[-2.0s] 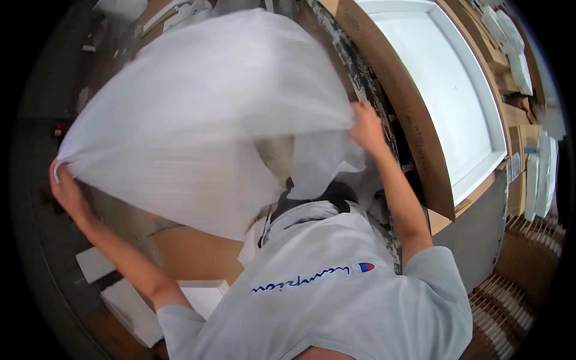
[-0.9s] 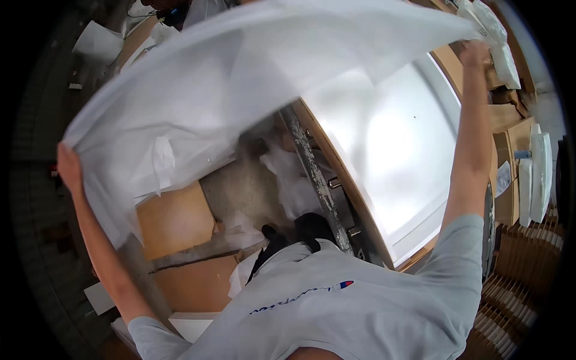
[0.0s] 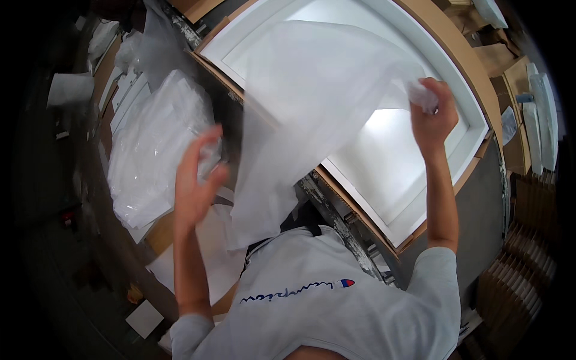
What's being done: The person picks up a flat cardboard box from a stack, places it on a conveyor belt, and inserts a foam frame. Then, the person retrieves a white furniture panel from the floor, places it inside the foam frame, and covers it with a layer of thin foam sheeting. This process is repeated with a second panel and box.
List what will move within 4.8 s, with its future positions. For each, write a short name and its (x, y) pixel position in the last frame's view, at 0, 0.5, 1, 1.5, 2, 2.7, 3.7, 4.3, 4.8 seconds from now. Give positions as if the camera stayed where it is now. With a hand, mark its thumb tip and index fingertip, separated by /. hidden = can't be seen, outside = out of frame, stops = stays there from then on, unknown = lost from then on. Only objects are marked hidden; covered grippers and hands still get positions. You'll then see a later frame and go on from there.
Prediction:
thin white foam sheet: (292, 126) (265, 111) (268, 33) (266, 90) (287, 68) (285, 63) (251, 87) (250, 78) (265, 95)
left hand: (227, 166)/(216, 132) (224, 17)/(235, 18) (222, 1)/(231, 3) (263, 47)/(273, 32) (297, 51)/(300, 47) (331, 40)/(336, 25) (335, 62)/(329, 39) (282, 103)/(303, 81) (314, 148)/(321, 138)
right hand: (413, 91)/(423, 80) (365, 97)/(373, 83) (366, 70)/(372, 69) (360, 108)/(363, 102) (373, 87)/(394, 73) (372, 61)/(378, 51) (359, 67)/(363, 58) (343, 53)/(336, 45) (392, 70)/(386, 61)

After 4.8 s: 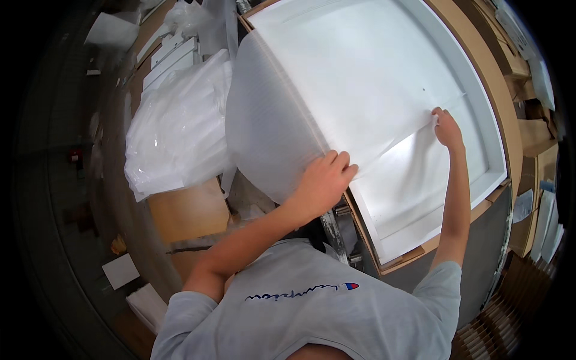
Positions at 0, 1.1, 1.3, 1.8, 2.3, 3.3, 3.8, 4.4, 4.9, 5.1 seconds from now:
thin white foam sheet: (311, 103) (205, 193) (215, 211) stops
white furniture panel: hidden (141, 181) (141, 181) (141, 181) (141, 181) (140, 187) (118, 188) (96, 168) (64, 153) (76, 144)
left hand: (342, 176)/(353, 169) (212, 225)/(211, 212) (185, 247)/(184, 243) (213, 269)/(217, 268) (156, 225)/(159, 226) (137, 202)/(141, 204) (118, 199)/(121, 197) (128, 203)/(126, 190) (87, 179)/(94, 154) (86, 150)/(105, 116)
right hand: (438, 121)/(435, 110) (308, 112)/(318, 96) (211, 157)/(211, 153) (153, 216)/(155, 215) (157, 193)/(155, 184) (150, 199)/(145, 193) (114, 188)/(114, 184) (64, 217)/(68, 205) (73, 285)/(91, 297) outside

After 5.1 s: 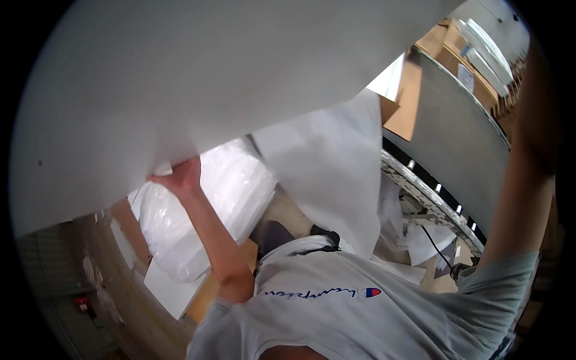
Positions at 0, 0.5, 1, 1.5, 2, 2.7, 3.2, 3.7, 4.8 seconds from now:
thin white foam sheet: (328, 171) (322, 139) (338, 128) (369, 144) (356, 153) (309, 218) (284, 153) (262, 80) (273, 73)
white furniture panel: (198, 76) (365, 73) (442, 100) (458, 138) (429, 154) (378, 59) stops
left hand: (140, 174)/(159, 136) (255, 64)/(280, 68) (362, 75)/(370, 82) (420, 117)/(420, 128) (396, 120)/(395, 132) (273, 178)/(284, 187) (215, 192)/(242, 182) (249, 95)/(251, 94) (248, 40)/(243, 41)
right hand: (477, 72)/(481, 87) (510, 83)/(511, 108) (540, 118)/(544, 118) (506, 212)/(502, 223) (486, 179)/(485, 188) (384, 145)/(377, 123) (289, 84)/(284, 80) outside (325, 43)/(326, 46)

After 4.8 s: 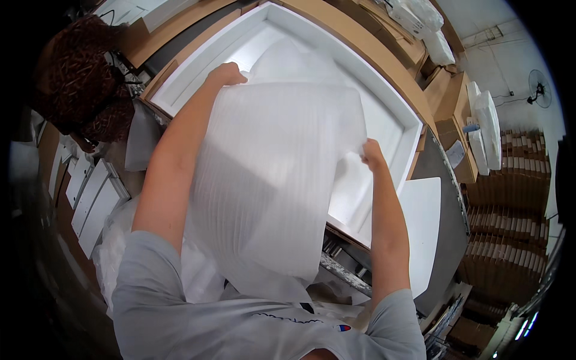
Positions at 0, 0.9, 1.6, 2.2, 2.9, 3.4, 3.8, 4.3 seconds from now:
thin white foam sheet: (275, 171) (241, 168) (212, 166) (255, 152) (252, 134) (251, 135) (186, 146) (186, 146)
white furniture panel: (421, 225) (421, 225) (421, 225) (421, 225) (421, 225) (421, 225) (398, 231) (397, 237)
left hand: (242, 81)/(233, 73) (200, 203)/(209, 199) (138, 191)/(117, 186) (191, 137)/(193, 130) (233, 63)/(230, 55) (259, 78)/(258, 59) (396, 179)/(402, 165) (378, 159)/(367, 146)
right hand: (359, 138)/(359, 143) (318, 139)/(321, 125) (314, 130)/(317, 115) (320, 113)/(332, 104) (312, 111)/(325, 98) (363, 213)/(371, 203) (378, 300)/(379, 306) (382, 306)/(373, 307)

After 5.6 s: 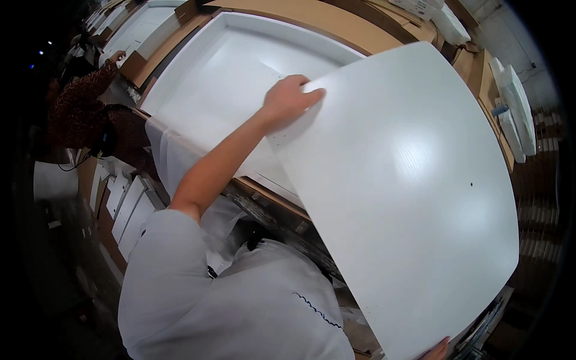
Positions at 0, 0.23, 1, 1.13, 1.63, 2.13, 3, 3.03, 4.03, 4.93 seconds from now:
white furniture panel: (405, 193) (299, 133) (236, 94) (234, 94) (256, 108) (255, 90) (357, 284) stops
left hand: (321, 95)/(307, 92) (209, 89)/(199, 91) (180, 80)/(175, 86) (179, 76)/(175, 82) (192, 88)/(194, 80) (216, 128)/(215, 97) outside outside outside unknown
right hand: (447, 338)/(440, 340) (464, 262)/(458, 264) (397, 143)/(396, 155) (389, 143)/(388, 153) (351, 154)/(357, 153) (290, 151)/(310, 129) (347, 341)/(347, 336) (342, 349)/(343, 345) (316, 354)/(315, 349) outside

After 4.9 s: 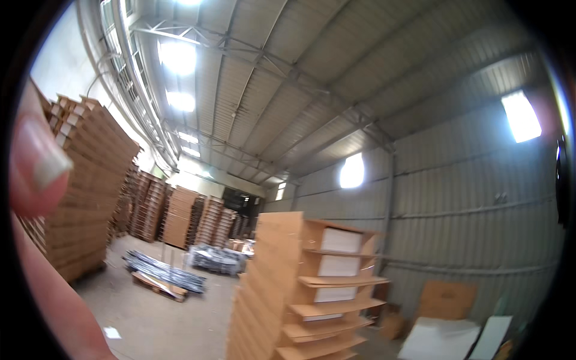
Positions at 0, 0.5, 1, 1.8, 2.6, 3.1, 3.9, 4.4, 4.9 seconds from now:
flat printed cardboard box: (306, 234) (306, 234) (305, 221) (315, 218) (276, 262) hidden hidden hidden hidden
left hand: (195, 356)/(193, 342) (217, 240)/(219, 228) (256, 240)/(259, 235) (284, 257)/(286, 255) (323, 240)/(346, 245) unknown
right hand: outside (337, 270)/(339, 267) (341, 216)/(348, 203) (355, 198)/(365, 184) unknown

